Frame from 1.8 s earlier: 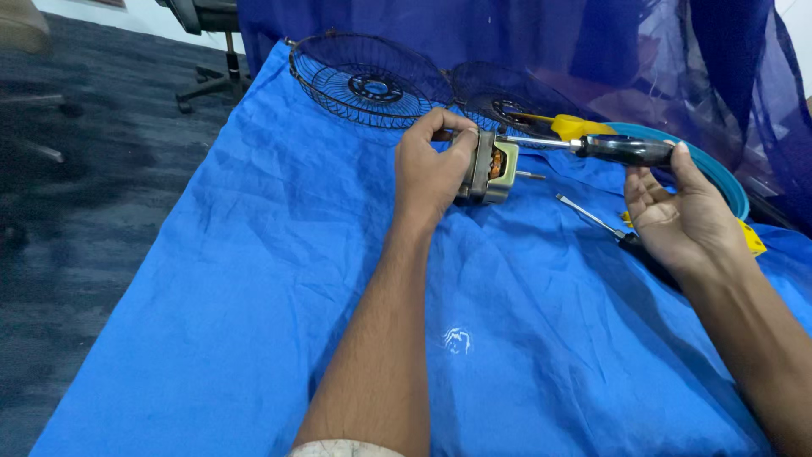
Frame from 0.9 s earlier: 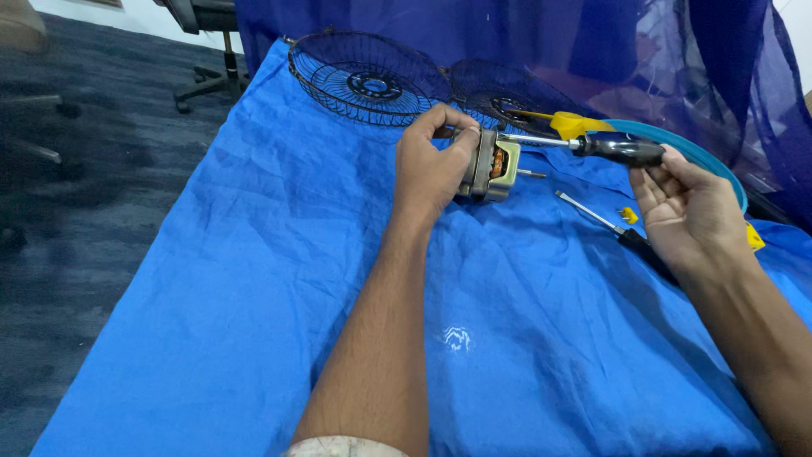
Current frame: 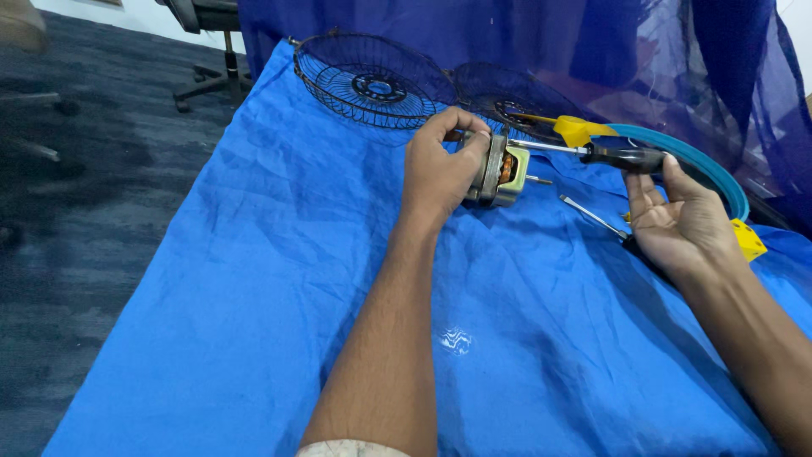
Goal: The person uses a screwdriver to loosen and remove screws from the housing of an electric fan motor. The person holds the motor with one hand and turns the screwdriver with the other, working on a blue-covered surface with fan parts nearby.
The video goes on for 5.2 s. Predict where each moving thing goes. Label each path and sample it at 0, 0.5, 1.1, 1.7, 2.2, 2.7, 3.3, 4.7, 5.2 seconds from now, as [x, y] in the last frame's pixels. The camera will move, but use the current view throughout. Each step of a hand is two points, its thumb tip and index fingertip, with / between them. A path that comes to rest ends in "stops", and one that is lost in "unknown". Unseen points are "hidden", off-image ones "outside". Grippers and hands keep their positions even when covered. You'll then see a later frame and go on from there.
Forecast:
right hand: [673, 159]/[666, 158] [674, 161]/[662, 160] [675, 152]/[668, 156] [675, 151]/[668, 152] [675, 155]/[666, 152] [681, 155]/[673, 158] [675, 164]/[662, 150] [660, 166]/[649, 160] [671, 162]/[663, 160]

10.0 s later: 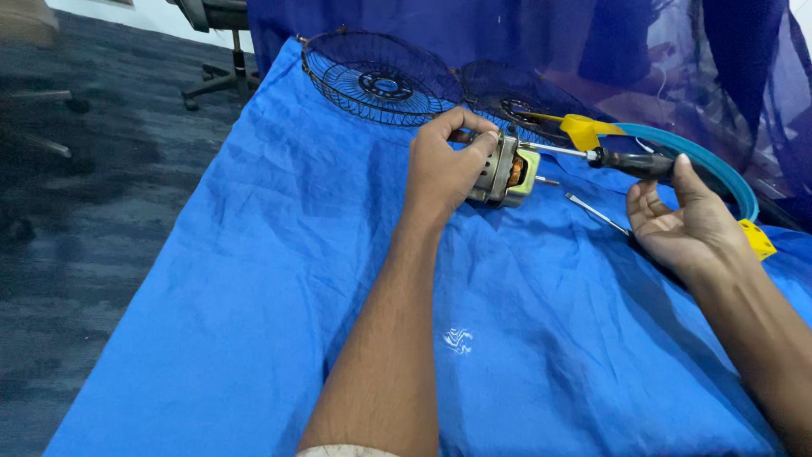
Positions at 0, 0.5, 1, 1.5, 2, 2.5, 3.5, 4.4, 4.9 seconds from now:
black-handled screwdriver: [606, 159] [605, 157] [605, 156] [602, 184] [607, 165] [606, 169] [610, 171] [611, 178] [609, 183]
right hand: [687, 160]/[667, 162] [678, 157]/[664, 162] [673, 160]/[664, 160] [658, 179]/[642, 179] [667, 167]/[661, 168] [675, 183]/[650, 184] [663, 176]/[638, 177] [650, 171]/[622, 190] [646, 171]/[621, 198]

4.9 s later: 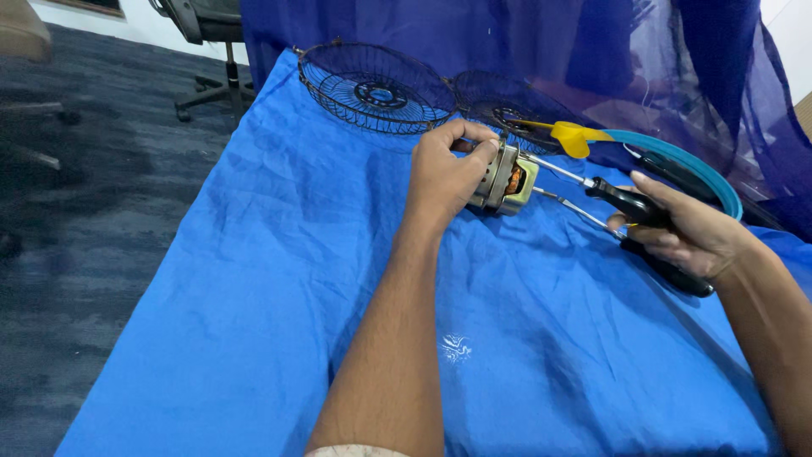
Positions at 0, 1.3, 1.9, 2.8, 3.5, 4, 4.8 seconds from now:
right hand: [638, 177]/[615, 204] [641, 172]/[627, 165] [649, 194]/[639, 169] [640, 184]/[620, 188] [641, 197]/[622, 177] [649, 179]/[638, 165] [652, 196]/[633, 204]

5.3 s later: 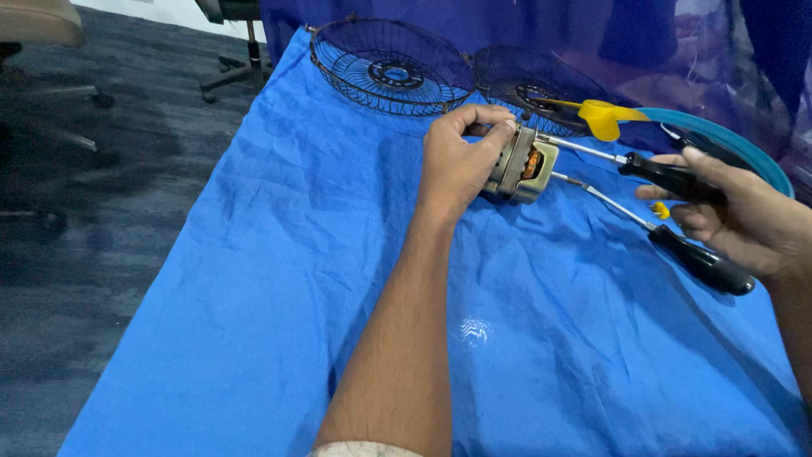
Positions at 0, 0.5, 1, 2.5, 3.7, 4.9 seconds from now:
right hand: [695, 157]/[659, 168] [671, 178]/[653, 163] [675, 173]/[660, 155] [692, 158]/[675, 149] [693, 177]/[679, 155] [673, 175]/[647, 164]

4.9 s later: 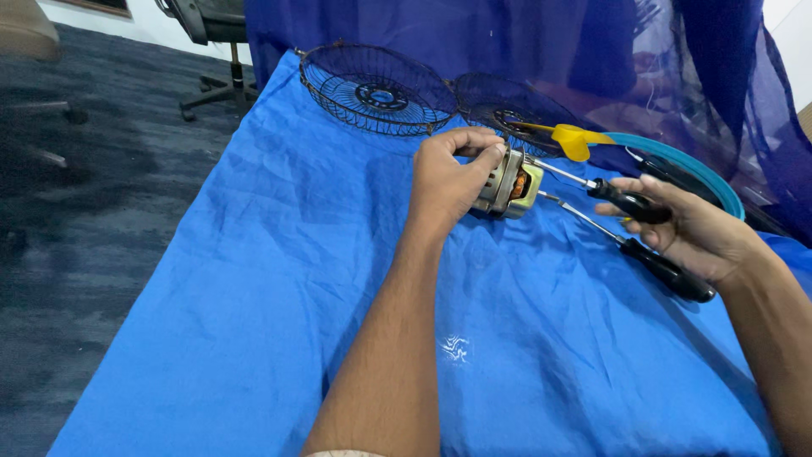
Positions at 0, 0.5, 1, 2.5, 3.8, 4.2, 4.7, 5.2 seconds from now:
right hand: [639, 195]/[616, 185] [666, 174]/[640, 187] [656, 184]/[639, 182] [659, 191]/[643, 189] [645, 184]/[617, 187] [656, 166]/[618, 182] [666, 170]/[635, 187] [660, 206]/[646, 183]

